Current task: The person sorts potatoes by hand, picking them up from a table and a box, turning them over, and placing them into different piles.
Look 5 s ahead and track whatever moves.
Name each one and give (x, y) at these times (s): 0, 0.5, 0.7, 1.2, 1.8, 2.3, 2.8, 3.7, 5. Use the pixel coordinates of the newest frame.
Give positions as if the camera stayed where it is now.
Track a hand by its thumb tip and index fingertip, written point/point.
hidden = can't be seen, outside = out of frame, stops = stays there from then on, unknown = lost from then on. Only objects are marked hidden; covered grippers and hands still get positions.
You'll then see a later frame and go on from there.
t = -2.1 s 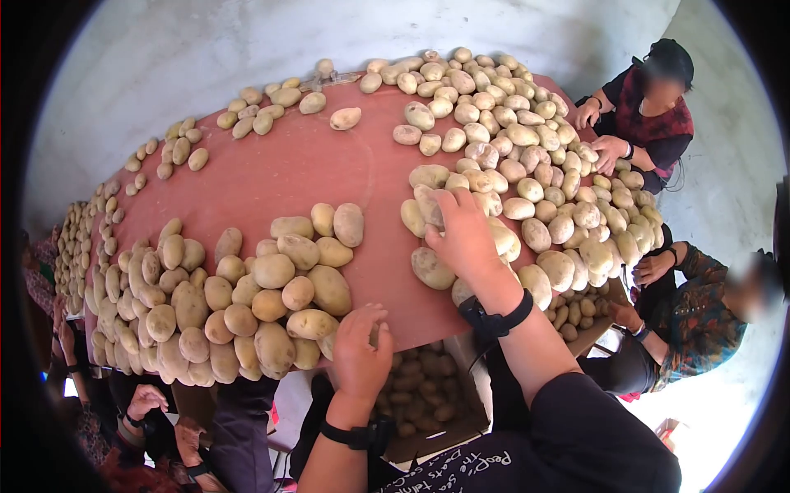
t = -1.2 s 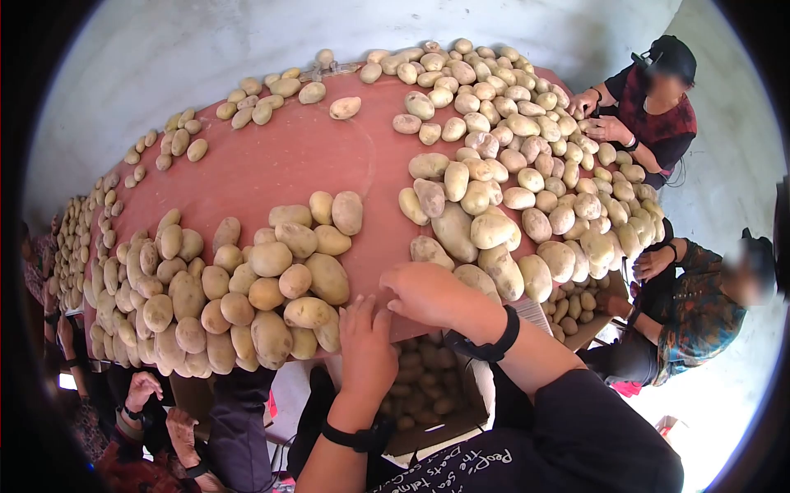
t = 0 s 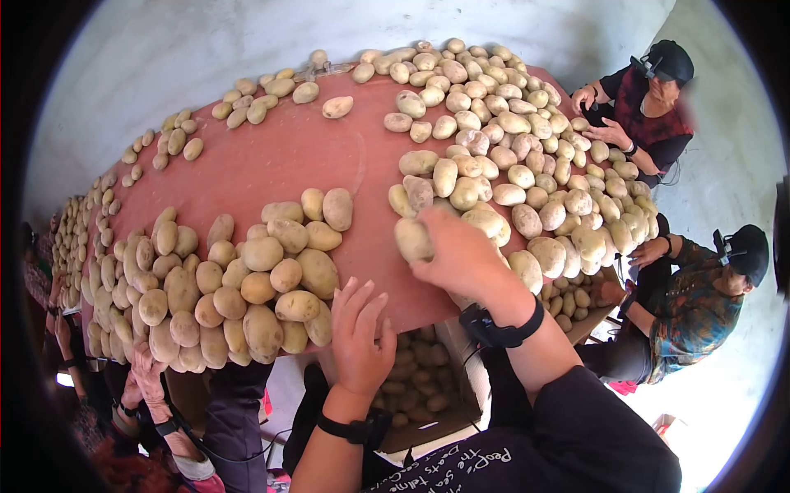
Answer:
smooth yellow oval potato: (298, 306) (298, 306) (303, 305) (304, 305) (413, 296) (433, 295) stops
pale tan oblong potato: hidden (429, 233) (422, 231) (436, 238) (436, 238) (441, 241) (409, 261) (441, 243) (441, 243)
medium tan oval potato: (318, 323) (318, 323) (318, 323) (318, 323) (318, 323) (318, 323) (318, 323) (347, 301) (448, 218)
small yellowish potato: (293, 336) (293, 336) (293, 336) (293, 336) (293, 336) (293, 336) (293, 336) (308, 304) (317, 316)
left hand: (383, 323)/(383, 299) (305, 328)/(276, 297) (311, 329)/(289, 293) (316, 318)/(285, 299) (413, 313)/(392, 290) (429, 312)/(414, 279) (378, 316)/(363, 283) (338, 319)/(327, 303) (333, 328)/(301, 304)
right hand: (418, 265)/(424, 229) (436, 249)/(440, 221) (415, 245)/(422, 209) (348, 317)/(328, 282) (424, 315)/(405, 283) (445, 258)/(435, 226) (394, 280)/(385, 254) (345, 315)/(338, 286) (455, 232)/(443, 201)

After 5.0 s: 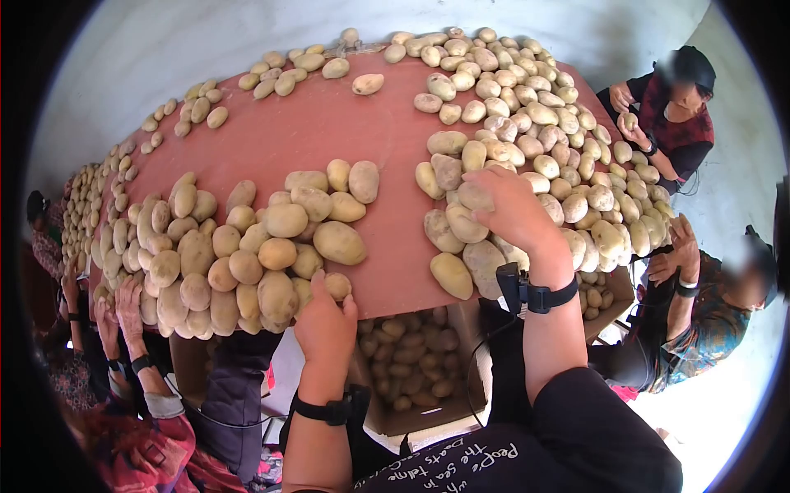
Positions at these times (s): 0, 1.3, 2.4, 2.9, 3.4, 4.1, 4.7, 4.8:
large greenish-tan potato: (339, 243) (342, 243) (369, 250) (374, 245) (400, 196) (409, 200) (418, 204) (418, 204)
small yellowish potato: (334, 286) (508, 230) (504, 238) stops
left hand: (349, 300)/(319, 273) (361, 277)/(338, 242) (372, 274)/(349, 232) (379, 270)/(362, 238) (408, 264)/(387, 218) (398, 245)/(392, 222) (352, 280)/(345, 251) (354, 283)/(347, 256)
right hand: (482, 212)/(473, 179) (507, 249)/(507, 212) (388, 279)/(379, 252) (390, 269)/(378, 238) (416, 210)/(404, 193) (393, 221)/(382, 199) (365, 291)/(345, 261) (365, 296)/(344, 269)

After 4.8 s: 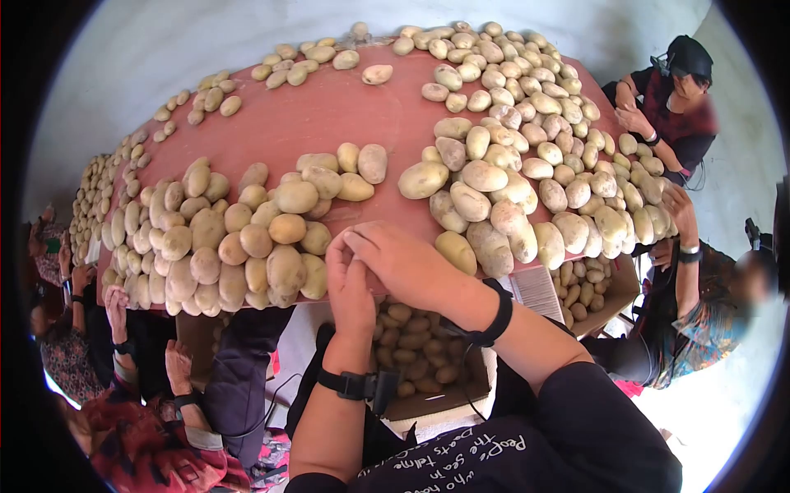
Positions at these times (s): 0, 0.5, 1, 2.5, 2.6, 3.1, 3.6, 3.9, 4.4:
large greenish-tan potato: (422, 180) (411, 196) hidden hidden (356, 199) (356, 199) (356, 199) (356, 199) (391, 232)
pinkish oblong potato: (373, 163) (373, 163) (369, 162) (384, 123) (386, 124) (392, 129) hidden hidden hidden
small golden potato: (348, 157) (348, 157) (348, 157) (353, 148) (368, 138) hidden hidden hidden hidden
left hand: (361, 253)/(355, 229) (421, 299)/(436, 268) (367, 255)/(371, 236) (382, 256)/(381, 240) (379, 258)/(378, 241) (374, 251)/(369, 237) (376, 253)/(372, 238) (382, 262)/(374, 239) (425, 258)/(404, 220)
right hand: (371, 266)/(351, 238) (397, 215)/(383, 189) (363, 175)/(363, 155) (355, 161)/(344, 142) (369, 153)/(359, 135) (398, 132)/(402, 122) (407, 140)/(407, 124) (424, 146)/(422, 139) (403, 179)/(390, 178)

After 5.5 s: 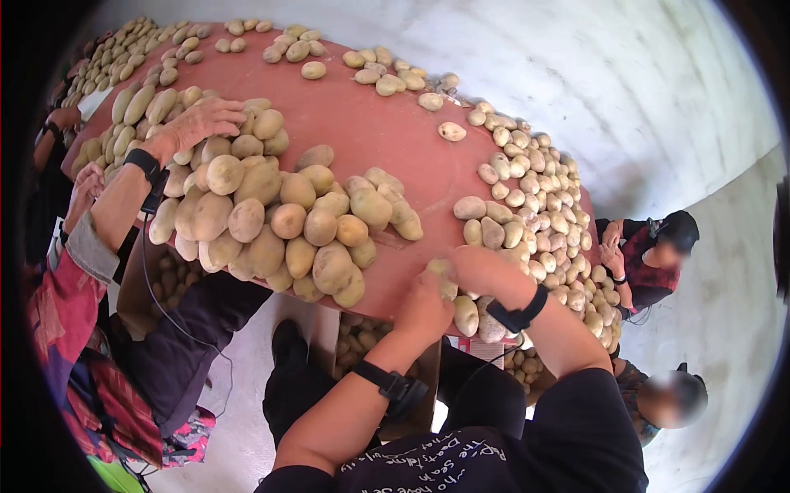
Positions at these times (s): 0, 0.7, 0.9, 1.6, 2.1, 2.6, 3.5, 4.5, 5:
large greenish-tan potato: (442, 277) (450, 228) stops
left hand: (447, 301)/(434, 281) (441, 288)/(432, 266) (445, 288)/(436, 267) (439, 288)/(428, 272) (444, 295)/(434, 280) (434, 287)/(420, 269) (439, 292)/(429, 273) (417, 279)/(409, 257) (430, 282)/(423, 265)
right hand: (450, 273)/(445, 256) (449, 246)/(450, 208) (448, 241)/(449, 211) (403, 236)/(414, 215) (476, 221)/(486, 210) (396, 234)/(407, 210) (496, 202)/(501, 202) (436, 215)/(434, 184) (516, 238)/(533, 216)

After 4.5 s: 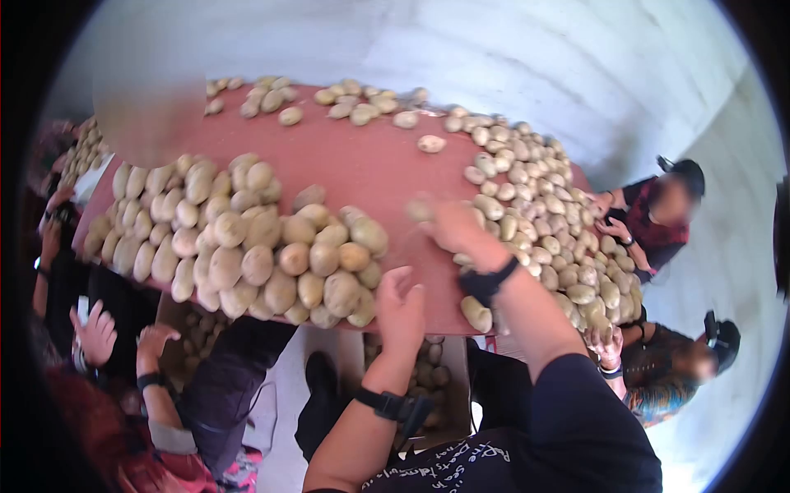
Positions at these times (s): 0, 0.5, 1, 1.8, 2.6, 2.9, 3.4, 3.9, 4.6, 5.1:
orange-tan potato: (353, 256) (353, 256) (353, 256) (353, 256) (353, 256) (353, 256) (353, 256) (361, 249) (403, 264) (432, 285)
greenish oval potato: (368, 234) (368, 234) (368, 234) (368, 234) (368, 234) (368, 234) hidden hidden (423, 241) (469, 241)
left hand: (419, 288)/(408, 270) (432, 288)/(423, 274) (430, 287)/(420, 274) (436, 282)/(435, 274) (448, 336)/(497, 308) (427, 289)/(457, 283) (416, 292)/(403, 278) (420, 286)/(408, 284) (414, 285)/(404, 282) (429, 286)/(421, 281)
right hand: (427, 226)/(419, 198) (511, 230)/(522, 205) (492, 226)/(507, 197) (411, 278)/(398, 273) (468, 262)/(414, 282) (380, 259)/(372, 248) (360, 251)/(350, 228) (362, 255)/(362, 234) (438, 237)/(415, 239) (454, 281)/(434, 273)

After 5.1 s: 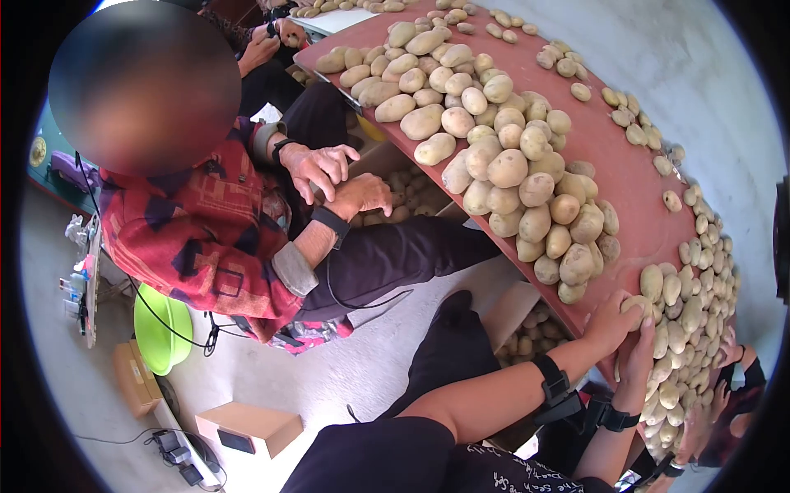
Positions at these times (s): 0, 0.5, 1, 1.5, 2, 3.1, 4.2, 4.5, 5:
orange-tan potato: (634, 308) (640, 314) (635, 311) (630, 316) (631, 309) (661, 331) (650, 355) stops
greenish oval potato: (669, 299) (690, 324) (706, 346) (694, 327) (673, 306) stops
left hand: (637, 307)/(628, 300) (643, 322)/(634, 311) (632, 303)/(632, 302) (632, 317)/(622, 308) (634, 312)/(622, 302) (651, 332)/(652, 316) (643, 360)/(644, 340) (644, 344)/(648, 328) (598, 277)/(604, 260)
right hand: (650, 318)/(637, 302) (652, 321)/(642, 309) (705, 346)/(712, 342) (687, 332)/(707, 321) (670, 323)/(679, 305) (652, 343)/(665, 311) (692, 341)/(695, 332) (687, 336)/(691, 329) (590, 316)/(607, 294)

